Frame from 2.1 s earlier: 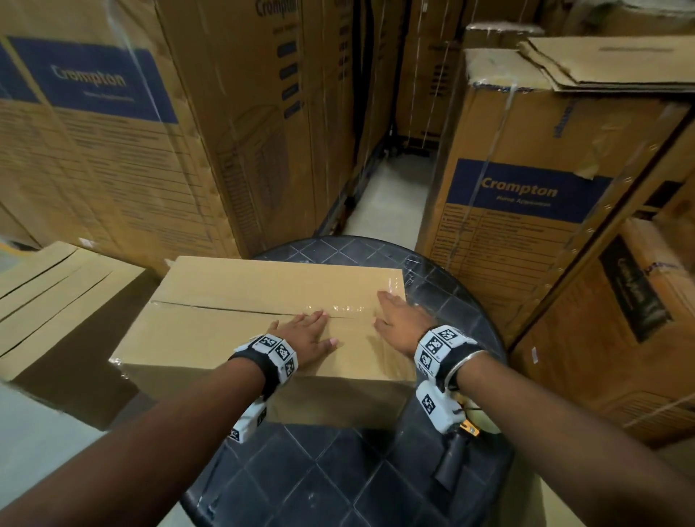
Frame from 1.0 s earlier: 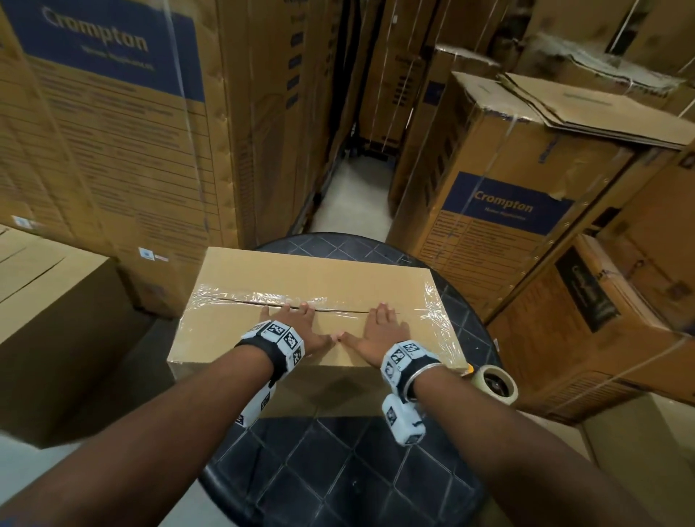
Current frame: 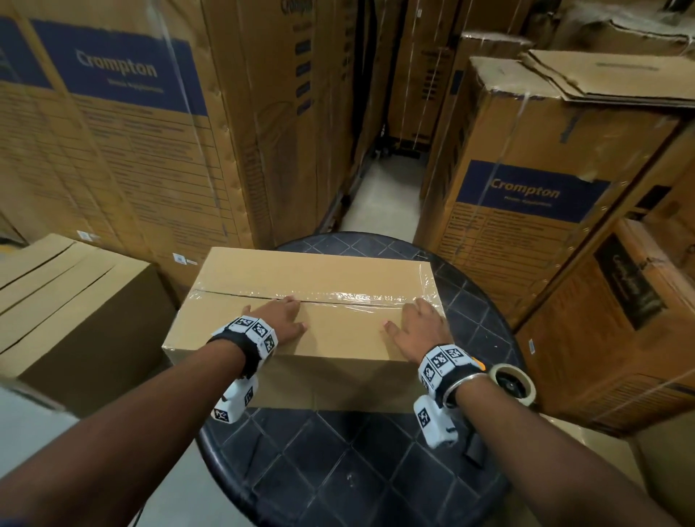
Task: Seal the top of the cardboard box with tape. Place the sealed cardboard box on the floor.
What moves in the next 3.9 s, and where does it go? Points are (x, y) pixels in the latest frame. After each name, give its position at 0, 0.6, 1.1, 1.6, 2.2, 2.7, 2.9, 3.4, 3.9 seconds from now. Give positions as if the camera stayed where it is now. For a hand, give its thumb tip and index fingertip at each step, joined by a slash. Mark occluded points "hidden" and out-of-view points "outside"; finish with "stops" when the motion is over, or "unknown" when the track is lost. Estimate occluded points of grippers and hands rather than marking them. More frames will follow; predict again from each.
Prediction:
long taped cardboard box: (313, 315) (317, 317) (296, 320) (293, 318) (270, 316) (273, 313) (278, 312) (278, 307) (283, 307)
left hand: (306, 323)/(298, 301) (236, 312)/(242, 291) (233, 328)/(238, 291) (211, 314)/(187, 278) (187, 300)/(197, 284) (180, 318)/(190, 298) (186, 314)/(191, 285) (208, 269)/(215, 255) (215, 262)/(212, 260)
right hand: (386, 321)/(404, 310) (378, 320)/(410, 302) (313, 317)/(355, 304) (289, 315)/(326, 302) (144, 344)/(205, 302) (158, 354)/(202, 298) (154, 360)/(197, 291) (148, 362)/(193, 285) (148, 362)/(194, 285)

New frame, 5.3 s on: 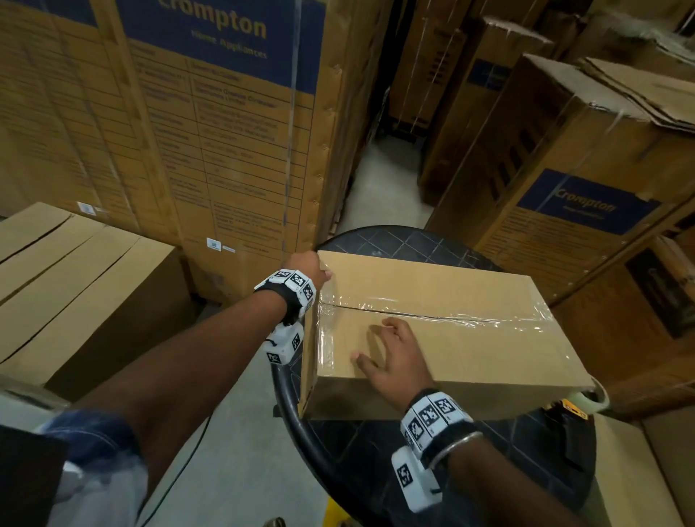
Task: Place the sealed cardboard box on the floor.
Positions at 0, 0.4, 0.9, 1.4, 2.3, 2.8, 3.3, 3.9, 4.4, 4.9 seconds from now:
long taped cardboard box: (440, 329) (438, 333) (418, 330) (440, 352) (471, 375) outside outside outside outside outside
left hand: (331, 272)/(312, 270) (324, 272)/(329, 255) (324, 299)/(300, 277) (354, 362)/(311, 346) (420, 396)/(404, 381) (643, 426)/(608, 395) outside outside outside outside
right hand: (352, 352)/(372, 324) (375, 357)/(389, 336) (391, 356)/(397, 332) (423, 449)/(434, 373) (504, 413)/(517, 412) outside outside outside outside outside

